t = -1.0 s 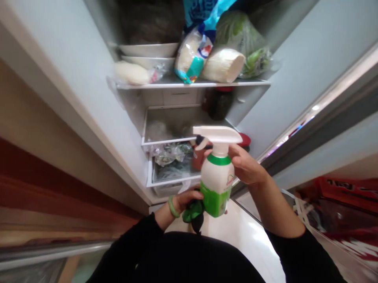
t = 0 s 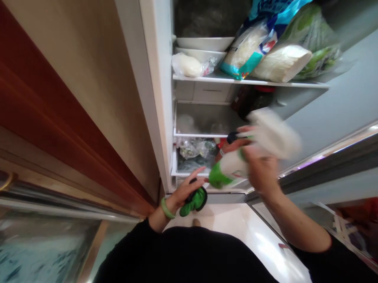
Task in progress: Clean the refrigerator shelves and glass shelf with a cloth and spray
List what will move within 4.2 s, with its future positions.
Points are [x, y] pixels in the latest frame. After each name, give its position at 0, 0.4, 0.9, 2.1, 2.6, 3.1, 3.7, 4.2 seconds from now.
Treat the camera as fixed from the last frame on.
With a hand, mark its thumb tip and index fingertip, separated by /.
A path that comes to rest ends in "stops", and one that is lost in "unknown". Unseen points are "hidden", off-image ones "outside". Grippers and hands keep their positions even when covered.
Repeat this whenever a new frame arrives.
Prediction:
green and white spray bottle: [242, 157] [229, 158] [217, 150] [254, 134] [278, 146] [245, 131] [247, 129] [253, 155]
green and gray cleaning cloth: [194, 200] [200, 200] [195, 191] [191, 181] [195, 178] [193, 179] [186, 182] [191, 180]
left hand: [205, 181]/[206, 171] [210, 177]/[210, 168] [205, 170]/[203, 167] [191, 163]/[192, 162] [195, 160]/[195, 161] [193, 161]/[193, 162] [185, 164]/[186, 164] [192, 163]/[192, 164]
right hand: [247, 141]/[237, 131] [223, 139]/[221, 135] [208, 123]/[204, 129] [244, 104]/[241, 112] [266, 110]/[264, 118] [239, 98]/[237, 105] [239, 98]/[236, 105] [252, 128]/[249, 140]

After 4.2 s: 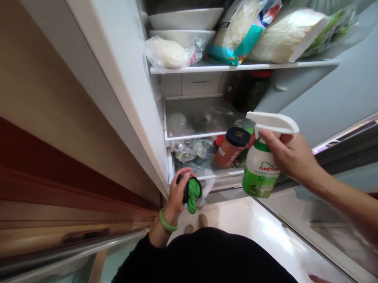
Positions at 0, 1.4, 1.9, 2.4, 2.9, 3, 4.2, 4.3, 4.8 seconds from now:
green and white spray bottle: [264, 160] [209, 129] [249, 166] [282, 168] hidden outside outside stops
green and gray cleaning cloth: [193, 192] [185, 201] [194, 199] [197, 195] [213, 182] [221, 186] [226, 174] [226, 174] [221, 169]
left hand: [190, 172]/[190, 171] [180, 180]/[182, 178] [193, 178]/[193, 176] [193, 175]/[194, 173] [207, 162]/[212, 163] [218, 164]/[221, 165] [215, 153]/[222, 158] [214, 153]/[223, 157] [218, 183]/[218, 176]
right hand: [259, 127]/[255, 141] [194, 93]/[200, 107] [236, 128]/[233, 143] [282, 133]/[262, 133] unknown

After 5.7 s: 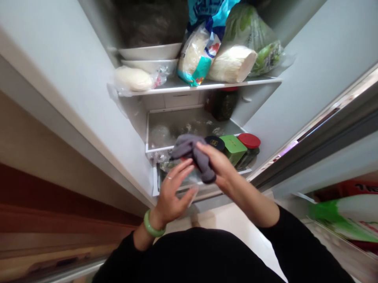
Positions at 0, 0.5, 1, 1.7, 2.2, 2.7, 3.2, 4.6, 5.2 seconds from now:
green and gray cleaning cloth: [194, 155] [203, 122] [184, 122] [195, 133] [174, 139] [165, 140] [168, 130] [154, 128] [161, 147]
left hand: [195, 187]/[194, 166] [179, 177]/[178, 167] [176, 163]/[164, 150] [175, 163]/[164, 150] [175, 164]/[164, 151] [174, 164]/[165, 151] [172, 164]/[163, 152] [166, 166]/[150, 156] [164, 168]/[148, 157]
right hand: [193, 138]/[189, 141] [200, 120]/[197, 117] [179, 129]/[176, 124] [201, 136]/[194, 137] [174, 144]/[167, 147] [175, 145]/[165, 146] [173, 133]/[165, 134] [156, 137]/[148, 135] [165, 149]/[157, 148]

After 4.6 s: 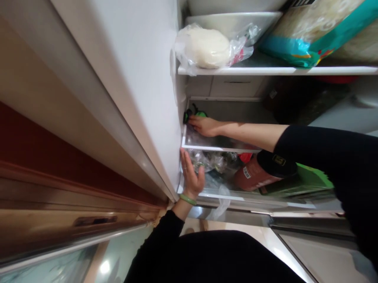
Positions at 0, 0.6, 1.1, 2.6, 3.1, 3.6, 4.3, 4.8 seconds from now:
green and gray cleaning cloth: [194, 117] [199, 144] [228, 149] [235, 105] [194, 98] [195, 102] [221, 109] [195, 108]
right hand: [193, 128]/[185, 125] [203, 147]/[194, 143] [237, 151]/[229, 155] [232, 113]/[230, 107] [187, 105]/[186, 104] [193, 103]/[189, 101] [226, 101]/[217, 101] [189, 116]/[187, 114]

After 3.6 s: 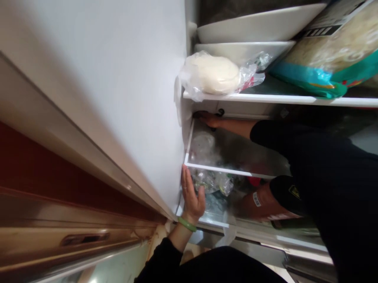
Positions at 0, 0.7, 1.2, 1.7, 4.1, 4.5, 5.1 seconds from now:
green and gray cleaning cloth: [201, 117] [228, 128] [201, 123] [202, 116] [227, 116] [252, 119] [228, 128]
right hand: [199, 119]/[196, 115] [233, 120]/[224, 119] [195, 132]/[192, 129] [191, 119]/[189, 117] [219, 119]/[216, 114] [242, 120]/[246, 117] [221, 134]/[221, 127]

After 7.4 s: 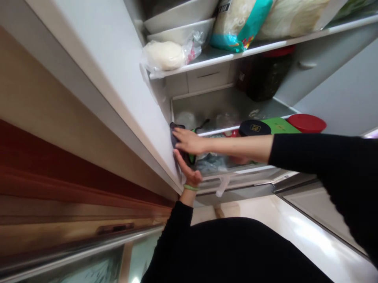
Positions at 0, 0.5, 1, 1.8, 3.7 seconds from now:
green and gray cleaning cloth: [182, 141] [210, 128] [187, 139] [209, 129] [225, 92]
left hand: [197, 170]/[173, 154] [194, 165]/[174, 150] [194, 166]/[175, 149] [192, 164]/[174, 148] [193, 156]/[175, 144]
right hand: [178, 141]/[173, 131] [209, 134]/[202, 125] [185, 140]/[178, 132] [209, 135]/[203, 126] [219, 97]/[219, 91]

